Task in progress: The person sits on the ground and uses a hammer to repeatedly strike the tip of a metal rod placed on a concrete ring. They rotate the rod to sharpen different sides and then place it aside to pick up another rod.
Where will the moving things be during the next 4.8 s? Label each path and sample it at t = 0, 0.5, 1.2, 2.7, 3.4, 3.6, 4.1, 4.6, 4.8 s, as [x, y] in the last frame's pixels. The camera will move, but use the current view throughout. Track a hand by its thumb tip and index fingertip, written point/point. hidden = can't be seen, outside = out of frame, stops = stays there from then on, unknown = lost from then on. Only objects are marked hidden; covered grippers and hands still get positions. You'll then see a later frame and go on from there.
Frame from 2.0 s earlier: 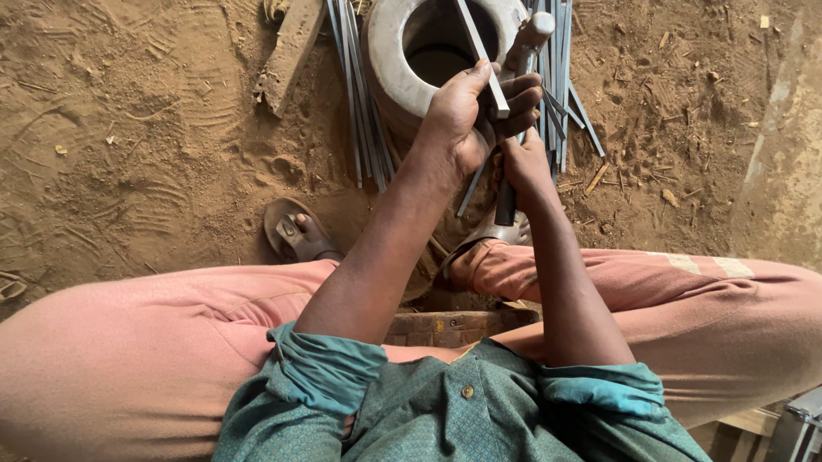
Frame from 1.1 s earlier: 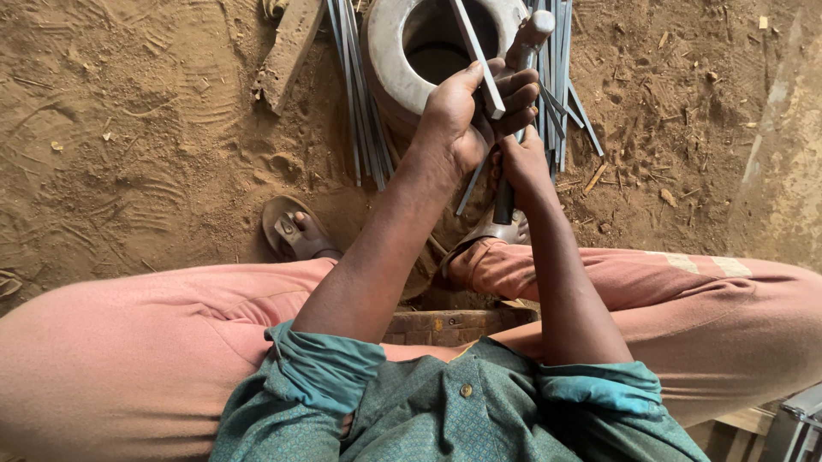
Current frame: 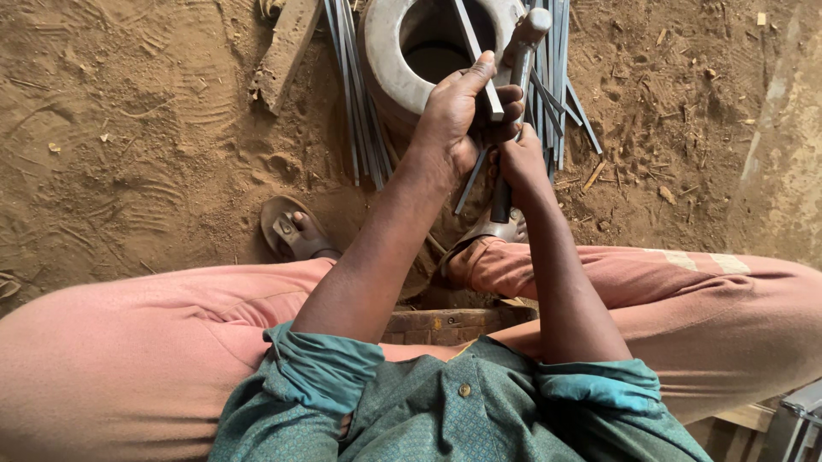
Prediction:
square metal rod: [473, 45] [473, 47] [476, 47] [516, 36] [502, 35] [502, 34] [505, 34] [507, 34] [512, 34]
left hand: [486, 55]/[494, 72] [505, 58]/[488, 79] [478, 61]/[486, 76] [490, 34]/[523, 34] [479, 33]/[510, 31] [477, 29]/[507, 29] [480, 33]/[511, 31] [482, 32]/[513, 27] [486, 27]/[516, 29]

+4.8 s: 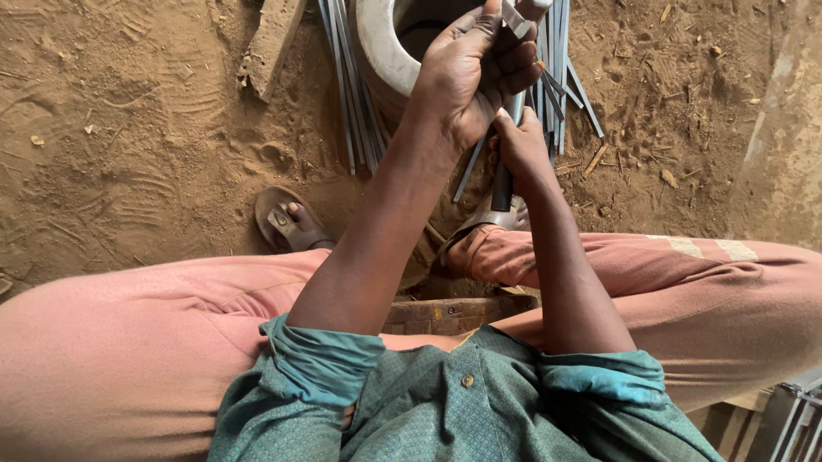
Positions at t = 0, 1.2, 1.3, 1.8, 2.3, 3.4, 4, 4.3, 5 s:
metal-handled hammer: [515, 100] [514, 99] [513, 98] [513, 97] [511, 90] [490, 40] [482, 69] [512, 91] [512, 234]
square metal rod: [511, 13] [506, 21] [506, 21] [502, 21] [460, 40] [449, 31] [438, 28] [437, 13] [500, 17]
left hand: [484, 5]/[515, 7] [482, 12]/[509, 39] [483, 13]/[512, 41] [480, 7]/[505, 37] [467, 81]/[467, 97] [446, 99]/[445, 136] [437, 81]/[444, 117] [433, 80]/[444, 115] [488, 75]/[504, 101]
right hand: [498, 111]/[502, 118] [497, 112]/[496, 115] [496, 110]/[495, 110] [495, 108]/[496, 116] [492, 109]/[495, 117] [486, 52]/[485, 64] [490, 92]/[489, 110] [504, 118]/[503, 137] [511, 225]/[495, 240]

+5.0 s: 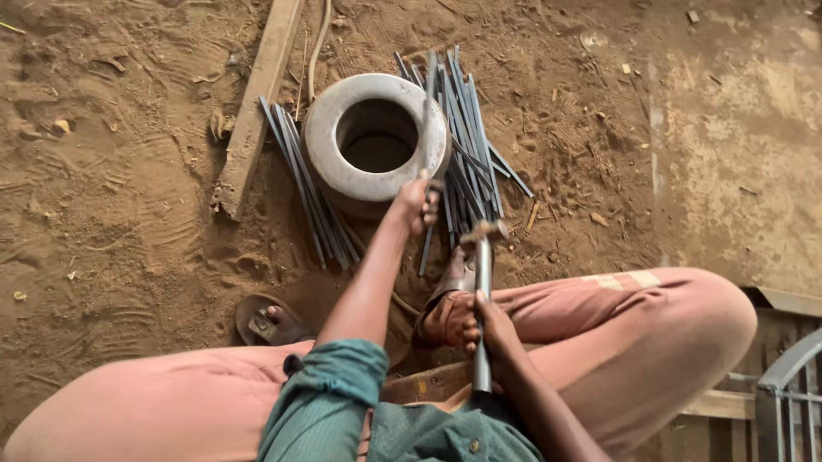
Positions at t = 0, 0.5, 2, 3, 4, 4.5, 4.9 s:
metal-handled hammer: [483, 293] [475, 281] [440, 236] [428, 239] [428, 240] [440, 223] [460, 51]
square metal rod: [428, 118] [445, 127] hidden hidden hidden hidden hidden
square metal rod: hidden hidden hidden [295, 169] [372, 151] [374, 156] [386, 156]
left hand: [429, 162]/[448, 180] [440, 144]/[471, 147] [330, 238]/[322, 243] [310, 215]/[320, 222] [369, 218]/[364, 232] [370, 214]/[379, 240] [384, 214]/[391, 237]
right hand: [480, 285]/[469, 302] [471, 283]/[460, 296] [430, 265]/[437, 270] [418, 267]/[426, 271] [421, 246]/[412, 253] [429, 231]/[425, 239] [430, 101]/[434, 94]

